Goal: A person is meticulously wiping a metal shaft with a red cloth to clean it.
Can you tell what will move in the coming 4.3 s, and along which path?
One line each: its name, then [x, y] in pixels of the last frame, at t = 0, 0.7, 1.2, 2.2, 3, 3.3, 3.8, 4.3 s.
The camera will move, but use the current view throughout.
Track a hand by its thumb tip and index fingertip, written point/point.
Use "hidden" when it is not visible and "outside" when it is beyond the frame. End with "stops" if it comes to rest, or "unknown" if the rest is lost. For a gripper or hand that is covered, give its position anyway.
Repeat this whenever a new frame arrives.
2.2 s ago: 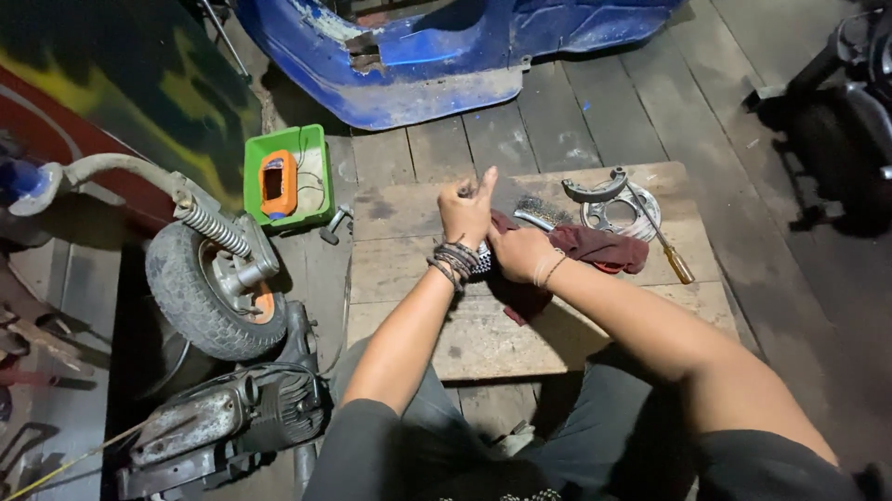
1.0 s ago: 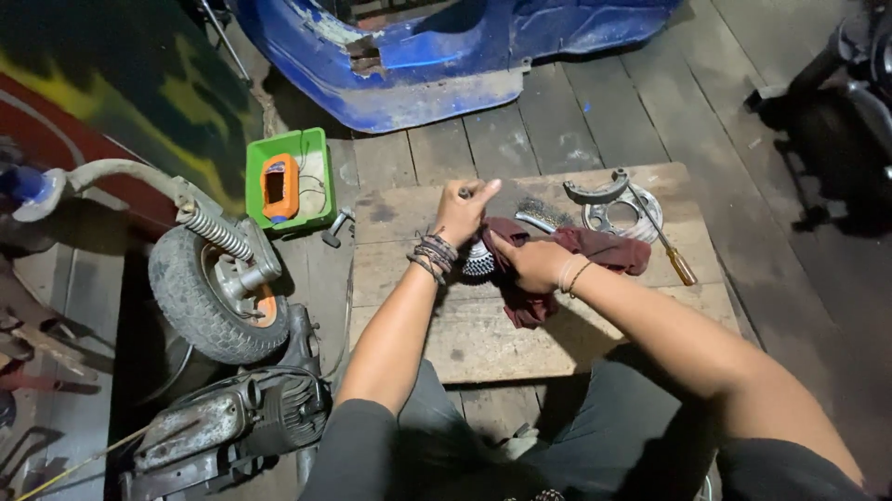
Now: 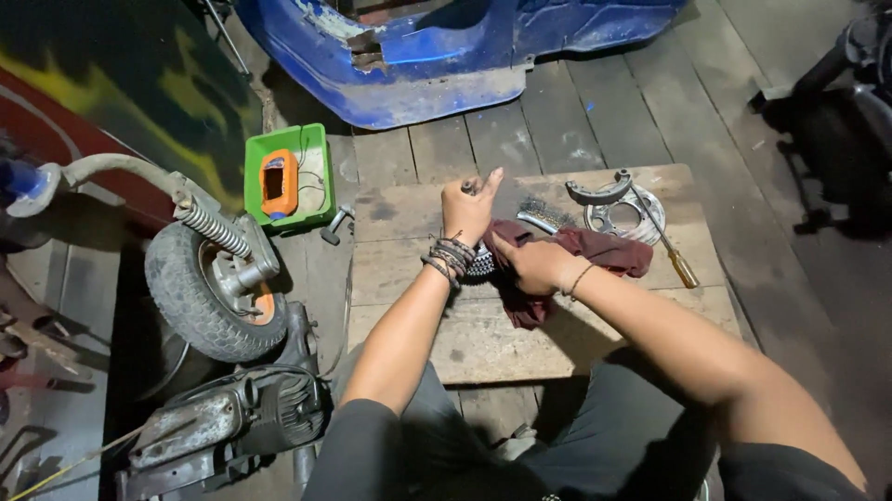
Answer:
left hand: [498, 172]/[483, 205] [512, 183]/[490, 212] [505, 180]/[489, 211] [500, 179]/[478, 212] [492, 177]/[478, 211] [508, 186]/[490, 218] [517, 193]/[492, 220] [525, 198]/[498, 218]
right hand: [519, 286]/[497, 240] [500, 263]/[497, 236] [518, 272]/[498, 237] [518, 281]/[498, 238] [509, 294]/[505, 245] [506, 270]/[505, 230] [516, 263]/[510, 241] [510, 270]/[511, 251]

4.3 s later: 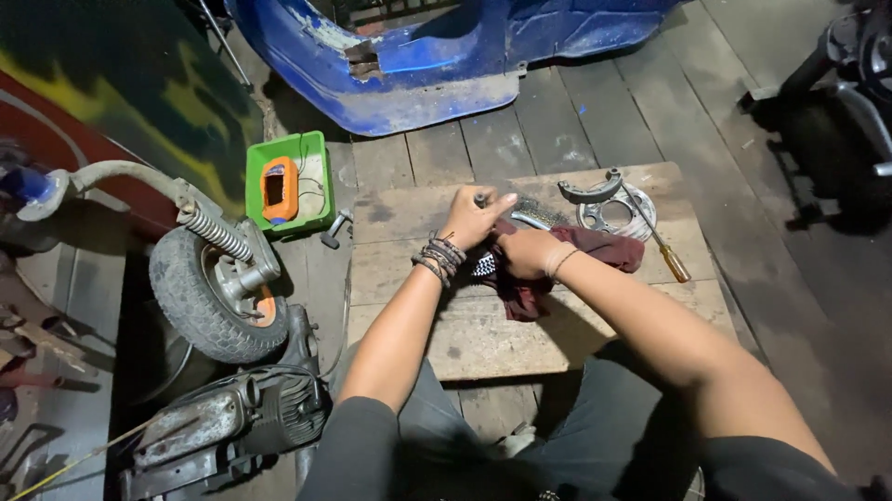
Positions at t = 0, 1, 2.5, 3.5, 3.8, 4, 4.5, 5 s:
dark red cloth: [569, 245] [558, 257] [552, 279] [558, 252] [564, 251] [562, 248] [548, 277] [541, 276]
left hand: [516, 195]/[490, 215] [502, 186]/[490, 219] [488, 179]/[479, 214] [470, 178]/[470, 206] [485, 187]/[485, 219] [478, 176]/[477, 210] [511, 198]/[488, 224] [470, 181]/[466, 204]
right hand: [504, 267]/[505, 249] [498, 270]/[486, 236] [509, 284]/[499, 238] [491, 298]/[486, 246] [492, 272]/[484, 226] [509, 282]/[491, 237] [508, 264]/[492, 241] [492, 265]/[475, 227]

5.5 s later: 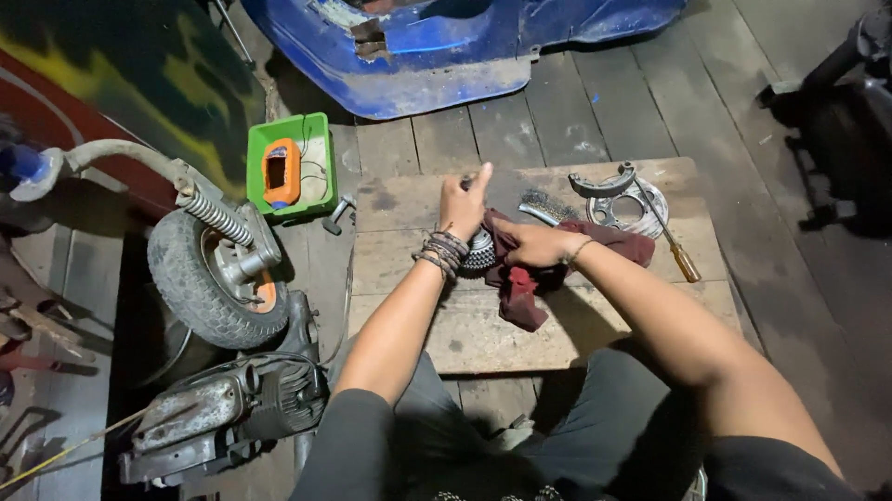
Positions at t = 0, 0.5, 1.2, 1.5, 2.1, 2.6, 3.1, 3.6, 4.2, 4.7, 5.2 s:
dark red cloth: [555, 270] [553, 269] [566, 247] [557, 250] [568, 247] [563, 243] [567, 246] [566, 246] [574, 248] [567, 252] [566, 245]
left hand: [491, 165]/[479, 205] [510, 183]/[490, 215] [488, 178]/[475, 208] [449, 169]/[463, 200] [491, 173]/[486, 214] [475, 165]/[469, 207] [476, 166]/[468, 212] [449, 159]/[458, 203] [485, 165]/[475, 210] [493, 172]/[481, 212] [462, 161]/[454, 191]
right hand: [503, 263]/[488, 218] [500, 261]/[494, 243] [508, 284]/[492, 242] [483, 290]/[484, 238] [490, 274]/[491, 233] [490, 282]/[488, 228] [497, 288]/[494, 236] [494, 285]/[500, 236] [498, 265]/[488, 218] [497, 264]/[481, 225] [497, 286]/[476, 240]

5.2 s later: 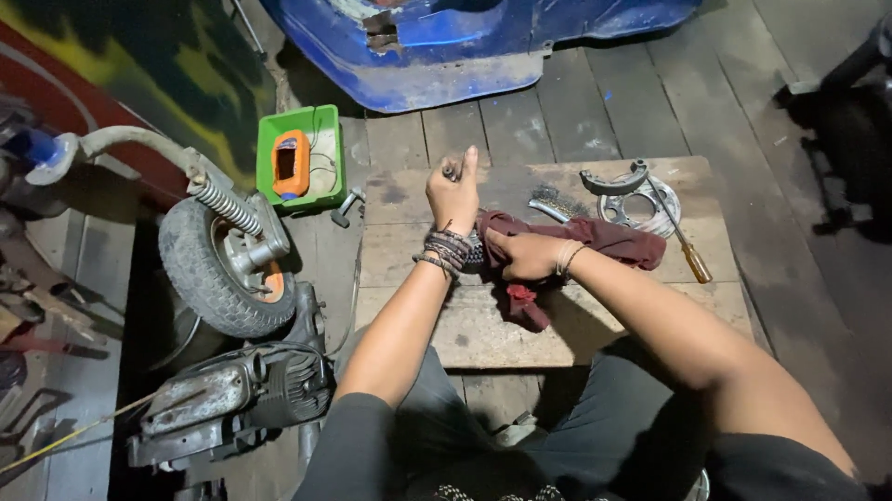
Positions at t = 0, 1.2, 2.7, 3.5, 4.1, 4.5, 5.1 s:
dark red cloth: [574, 239] [563, 267] [574, 243] [573, 238] [564, 239] stops
metal shaft with gears: [468, 228] [477, 230] [480, 235] [479, 230] [473, 218] [481, 210] [483, 212]
left hand: [472, 152]/[462, 182] [482, 143]/[473, 181] [498, 163]/[489, 188] [499, 160]/[489, 184] [475, 153]/[494, 164] [480, 163]/[502, 171] [481, 166]/[488, 161]
right hand: [503, 280]/[484, 234] [514, 252]/[498, 218] [497, 270]/[493, 232] [509, 276]/[500, 237] [487, 249]/[490, 234] [477, 240]/[471, 207] [470, 231]/[475, 193]

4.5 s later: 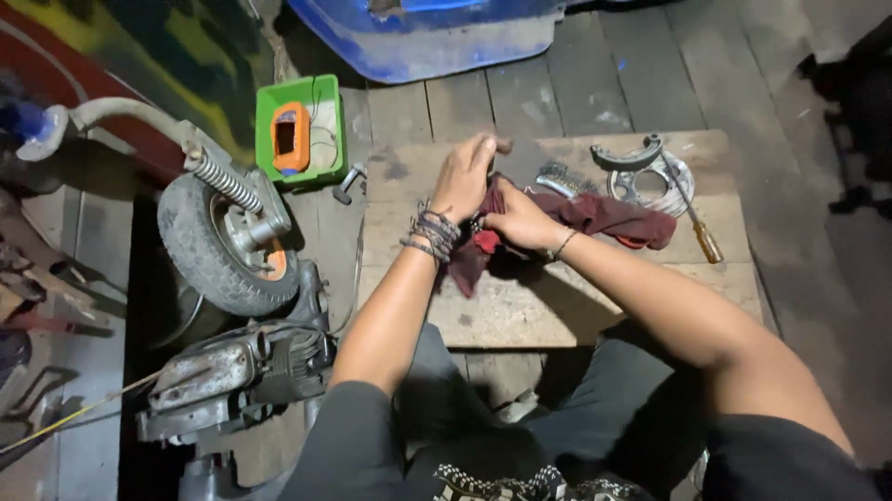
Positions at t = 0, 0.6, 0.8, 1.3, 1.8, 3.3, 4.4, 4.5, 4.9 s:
dark red cloth: [574, 214] [576, 214] [574, 212] [577, 214] [578, 210] [574, 219] [566, 235] [572, 223] [570, 222]
left hand: [489, 138]/[512, 147] [490, 141]/[497, 136] [485, 140]/[495, 140] [486, 140]/[505, 164] [483, 140]/[495, 138] [479, 143]/[498, 136] [490, 128]/[503, 146] [494, 125]/[509, 147] [477, 121]/[481, 138]
right hand: [484, 219]/[479, 184] [477, 210]/[483, 170] [486, 218]/[494, 175] [482, 236]/[489, 213] [476, 209]/[469, 173] [479, 220]/[461, 175] [487, 220]/[467, 196] stops

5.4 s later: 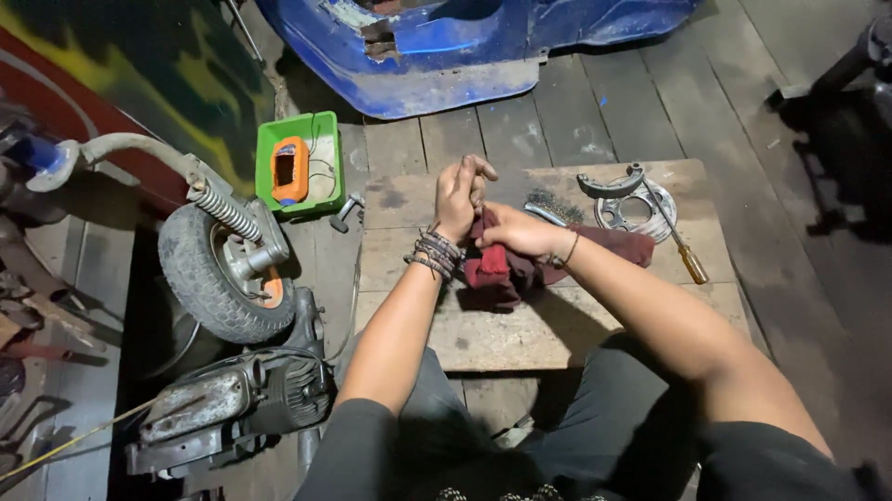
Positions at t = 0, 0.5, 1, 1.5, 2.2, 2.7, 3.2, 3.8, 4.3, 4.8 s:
dark red cloth: [541, 269] [551, 259] [540, 265] [544, 264] [544, 267] [554, 251] [537, 263] [544, 265] [534, 267] [543, 266]
left hand: [468, 152]/[494, 175] [491, 161]/[493, 180] [504, 167]/[504, 185] [492, 159]/[499, 179] [512, 170]/[508, 184] [491, 164]/[487, 179] [504, 166]/[508, 183] [486, 162]/[481, 170] [522, 179]/[516, 193] [500, 168]/[502, 179]
right hand: [480, 241]/[464, 224] [488, 259]/[461, 230] [473, 231]/[471, 230] [475, 244]/[456, 225] [484, 254]/[466, 244] [477, 251]/[460, 241] [485, 237]/[468, 229] [477, 245]/[463, 236] [491, 239]/[489, 242] [489, 249]/[476, 242]

